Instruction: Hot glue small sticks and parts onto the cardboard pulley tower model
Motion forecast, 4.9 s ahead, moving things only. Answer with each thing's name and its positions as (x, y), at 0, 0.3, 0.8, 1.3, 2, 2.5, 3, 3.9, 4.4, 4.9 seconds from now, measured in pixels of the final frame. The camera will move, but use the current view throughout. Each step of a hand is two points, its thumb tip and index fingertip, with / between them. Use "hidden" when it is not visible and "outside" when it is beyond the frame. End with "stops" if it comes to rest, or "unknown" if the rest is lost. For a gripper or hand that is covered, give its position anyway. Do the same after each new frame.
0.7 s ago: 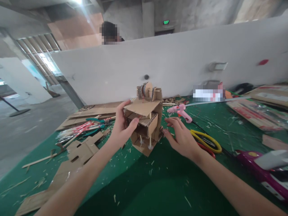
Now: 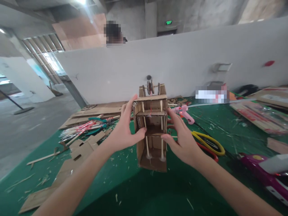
cardboard pulley tower model: (152, 127) (153, 129) (154, 129) (155, 129) (153, 130) (152, 130) (150, 130) (149, 124) (149, 122) (149, 121)
left hand: (147, 128)/(137, 95) (153, 140)/(137, 94) (152, 132)/(144, 99) (154, 133)/(145, 98) (140, 112)/(143, 102) (141, 123)/(142, 98) (142, 126)/(137, 102) (147, 137)/(150, 127) (150, 138)/(147, 124) (142, 118)/(145, 114)
right hand: (161, 133)/(168, 108) (163, 136)/(171, 109) (164, 133)/(173, 106) (160, 136)/(170, 104) (160, 140)/(162, 111) (159, 152)/(161, 122) (158, 156)/(159, 129) (160, 145)/(159, 125) (166, 136)/(168, 117) (183, 113)/(192, 109)

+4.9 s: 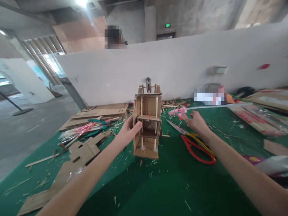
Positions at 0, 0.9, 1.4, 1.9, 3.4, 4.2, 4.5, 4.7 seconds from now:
cardboard pulley tower model: (148, 123) (146, 119) (156, 117) (158, 120) (142, 119) (143, 117) (144, 119) (145, 119)
left hand: (141, 120)/(144, 116) (146, 134)/(135, 115) (159, 138)/(141, 115) (160, 146)/(144, 119) (140, 126)/(139, 114) (144, 120)/(137, 110) (147, 119)/(140, 110) (147, 117)/(142, 110)
right hand: (181, 114)/(190, 111) (170, 141)/(172, 140) (167, 140)/(165, 134) (164, 137)/(164, 124) (178, 138)/(173, 138) (188, 135)/(191, 138) (195, 139)/(196, 141) (200, 138)/(199, 140)

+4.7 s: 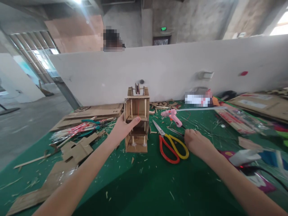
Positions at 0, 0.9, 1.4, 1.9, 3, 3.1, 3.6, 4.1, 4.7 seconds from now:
cardboard pulley tower model: (137, 120) (141, 122) (141, 122) (141, 122) (141, 122) (142, 123) (132, 114) (128, 124) (136, 107)
utility knife: (178, 133) (149, 115) (146, 113) (148, 111) (150, 112) (149, 112) (160, 123) (154, 107) (167, 113)
left hand: (139, 118)/(135, 112) (146, 125)/(141, 110) (146, 120)/(144, 112) (147, 119)/(144, 112) unknown
right hand: (188, 138)/(187, 139) (169, 129)/(161, 129) (161, 125)/(155, 128) (157, 124)/(154, 125) (165, 128)/(159, 129) (167, 128)/(160, 131) (171, 129)/(167, 130) (151, 119)/(153, 107) (158, 120)/(158, 120)

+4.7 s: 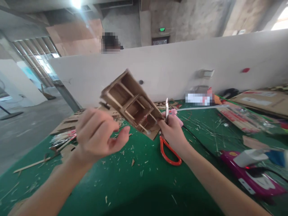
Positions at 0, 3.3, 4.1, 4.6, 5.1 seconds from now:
cardboard pulley tower model: (134, 107) hidden (142, 130) stops
right hand: (157, 120)/(158, 120) (161, 154)/(149, 145) (160, 157)/(147, 148) (160, 159)/(146, 149) (160, 156)/(148, 146)

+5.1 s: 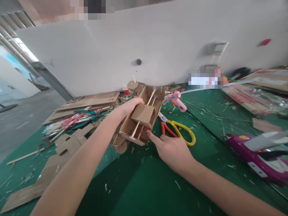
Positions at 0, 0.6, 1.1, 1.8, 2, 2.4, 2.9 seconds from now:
right hand: (162, 143)/(148, 133) (160, 145)/(148, 134) (159, 145)/(147, 135) (158, 142)/(151, 141) (159, 139)/(150, 137) (162, 141)/(149, 133) (157, 141)/(153, 139)

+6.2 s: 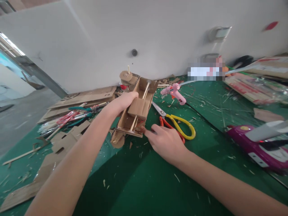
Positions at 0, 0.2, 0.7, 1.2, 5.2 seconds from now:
cardboard pulley tower model: (136, 107) (136, 107) (136, 107) (137, 108) (141, 97)
left hand: (138, 98)/(134, 101) (137, 98)/(134, 101) (138, 98)/(135, 102) (138, 99)/(134, 102) (141, 83)/(141, 83)
right hand: (151, 134)/(144, 130) (150, 135)/(145, 132) (152, 130)/(146, 126) (151, 132)/(147, 131) (157, 125)/(150, 119)

